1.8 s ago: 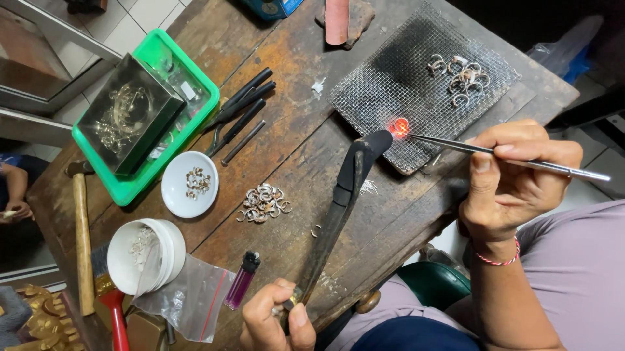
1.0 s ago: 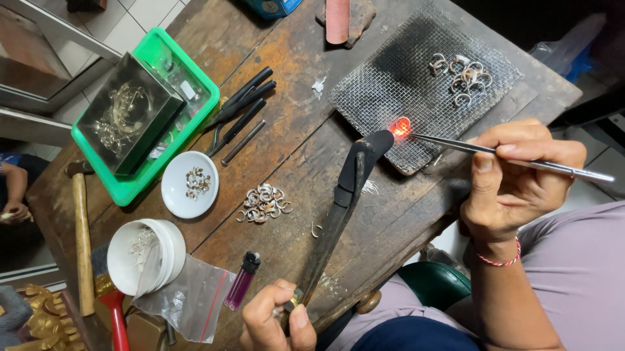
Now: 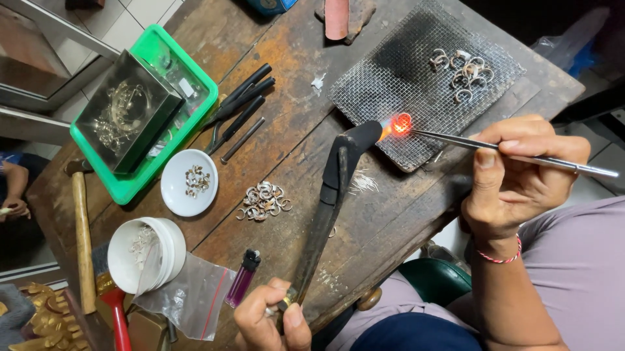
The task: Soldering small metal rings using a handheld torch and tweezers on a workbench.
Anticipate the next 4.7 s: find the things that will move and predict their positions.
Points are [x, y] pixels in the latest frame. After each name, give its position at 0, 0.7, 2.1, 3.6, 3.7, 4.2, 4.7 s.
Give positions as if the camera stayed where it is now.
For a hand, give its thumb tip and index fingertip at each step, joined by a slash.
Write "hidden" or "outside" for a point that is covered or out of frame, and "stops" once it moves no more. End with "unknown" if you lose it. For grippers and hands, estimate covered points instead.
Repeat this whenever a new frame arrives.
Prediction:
black handheld gas torch: [328, 199] [340, 200] [276, 196] [310, 185] stops
long steel tweezers: [514, 153] [515, 154] [555, 143] [448, 220] [478, 217] [416, 216] [506, 154]
left hand: [291, 308]/[276, 293] [296, 307]/[284, 292] [259, 301]/[260, 296] [278, 321]/[260, 293] [279, 319]/[261, 293] [281, 320]/[262, 293] [277, 312]/[265, 292]
right hand: [488, 146]/[515, 150] [490, 145]/[516, 149] [534, 134]/[559, 143] [430, 212]/[453, 215] [448, 206]/[476, 208] [399, 214]/[411, 213] [475, 148]/[504, 146]

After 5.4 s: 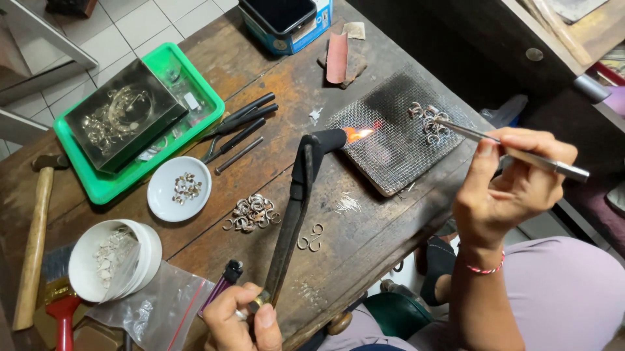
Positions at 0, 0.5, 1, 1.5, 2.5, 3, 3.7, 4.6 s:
black handheld gas torch: [297, 197] [302, 194] [317, 197] [316, 195] [311, 198] [306, 197] [316, 204] [312, 209]
long steel tweezers: [512, 149] [517, 133] [384, 237] [432, 232] [485, 163] [480, 158] [475, 183] [463, 185]
small silver ring: [317, 229] [317, 229] [339, 216] [365, 201] [392, 151] stops
left hand: [263, 306]/[245, 294] [265, 304]/[252, 288] [273, 313]/[260, 289] [272, 315]/[256, 290] [273, 305]/[260, 291] [271, 304]/[257, 291] [275, 309]/[260, 296] [272, 311]/[258, 300]
right hand: [493, 137]/[503, 145] [496, 125]/[501, 129] [369, 236]/[385, 233] [409, 221]/[427, 226] [468, 160]/[491, 162] [458, 155]/[478, 155] [454, 179]/[478, 180] [447, 179]/[466, 181]

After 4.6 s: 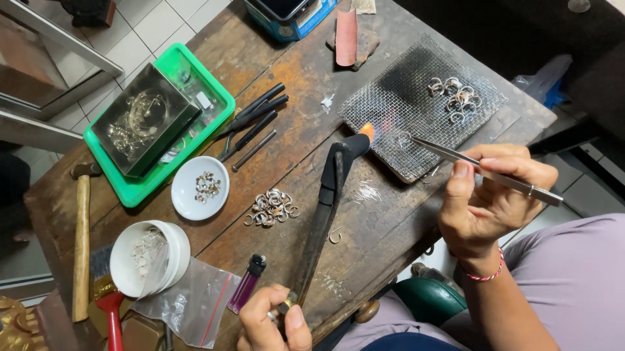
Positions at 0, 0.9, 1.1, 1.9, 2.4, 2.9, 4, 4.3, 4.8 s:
black handheld gas torch: [325, 202] [339, 202] [339, 203] [334, 205] [347, 209] [330, 206] [343, 207] stops
long steel tweezers: [486, 170] [514, 142] [512, 139] [505, 144] [513, 145] [504, 147] stops
right hand: [468, 163]/[490, 165] [494, 138]/[524, 138] [497, 139]/[525, 134] [487, 142]/[514, 139] [493, 144]/[523, 144] [486, 144]/[515, 144] stops

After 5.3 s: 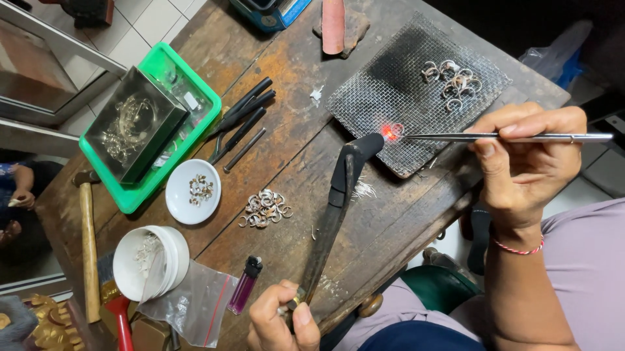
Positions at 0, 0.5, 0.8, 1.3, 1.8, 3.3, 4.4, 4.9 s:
black handheld gas torch: [335, 203] [339, 205] [332, 203] [336, 205] [335, 203] [340, 206] [336, 209] [254, 219]
left hand: [300, 306]/[286, 293] [302, 306]/[289, 292] [299, 306]/[284, 292] [301, 306]/[288, 293] [300, 307]/[287, 292] [301, 309]/[289, 296] [300, 309]/[285, 296] [268, 320]/[250, 307]
right hand: [482, 135]/[515, 133] [482, 135]/[513, 134] [482, 135]/[515, 134] [481, 135]/[515, 134] [482, 136]/[515, 134] [480, 135]/[513, 134] [481, 136]/[515, 135] [490, 146]/[521, 146]

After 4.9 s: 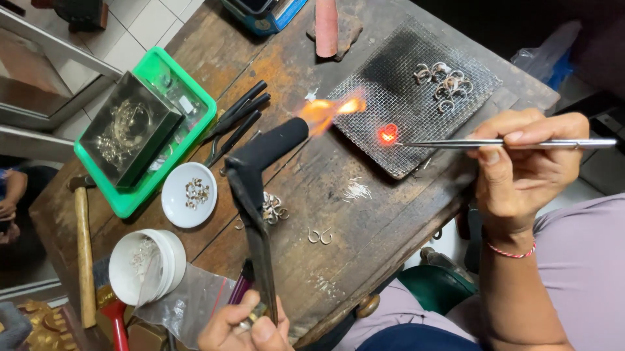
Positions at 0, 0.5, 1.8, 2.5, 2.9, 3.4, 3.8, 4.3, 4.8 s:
black handheld gas torch: [252, 219] [296, 193] [302, 194] [300, 197] [288, 204] [294, 197] [301, 189] [306, 190] [308, 191]
long steel tweezers: [507, 144] [412, 227] [470, 161] [490, 144] [579, 124] [584, 122] [406, 230] [377, 233] [467, 215]
small silver ring: [389, 133] [389, 133] [389, 133] [396, 131] [464, 91] [470, 88] hidden hidden hidden
small silver ring: [326, 237] [326, 237] [326, 237] [326, 237] [326, 237] [326, 237] [326, 237] [320, 243] [348, 217]
left hand: [266, 320]/[248, 307] [274, 318]/[261, 296] [276, 312]/[266, 296] [276, 310]/[262, 296] [280, 302]/[280, 319] unknown
right hand: [484, 145]/[514, 145] [401, 221]/[417, 225] [446, 154]/[474, 158] [471, 139]/[502, 143] [563, 111]/[589, 126] [560, 110]/[582, 118] [394, 231]/[412, 230] [366, 238]/[373, 235] [444, 209]/[457, 217]

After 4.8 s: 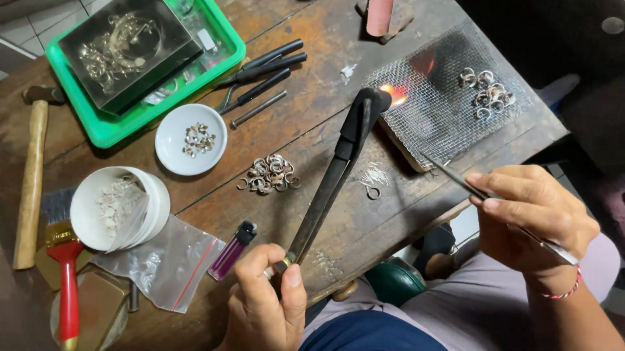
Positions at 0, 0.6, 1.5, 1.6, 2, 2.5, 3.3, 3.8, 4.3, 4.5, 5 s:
black handheld gas torch: [342, 158] [351, 160] [346, 169] [347, 171] [338, 176] [331, 177] [320, 189] [323, 189] [318, 189] [334, 192] [323, 192]
long steel tweezers: [499, 209] [453, 225] [467, 214] [465, 214] [552, 168] [513, 148] [538, 141] [533, 140] [529, 144] [539, 144] [550, 147]
small silver ring: [373, 193] [374, 197] [395, 196] [395, 195] [451, 138] [441, 120] stops
left hand: [291, 275]/[277, 252] [296, 279]/[281, 255] [298, 282]/[278, 257] [298, 282]/[279, 258] [294, 282]/[276, 263] [287, 278]/[270, 264] [280, 284]/[262, 271] [283, 283]/[263, 269] [281, 284]/[261, 271] [289, 281]/[271, 269] [281, 284]/[260, 270]
right hand: [475, 200]/[489, 209] [434, 223]/[451, 224] [452, 221]/[461, 214] [450, 220]/[459, 213] [530, 161]/[560, 175] [488, 137]/[515, 138] [520, 141]/[549, 141] [515, 139]/[544, 140] [511, 142]/[541, 142] [523, 141]/[551, 142] [534, 140]/[557, 149]

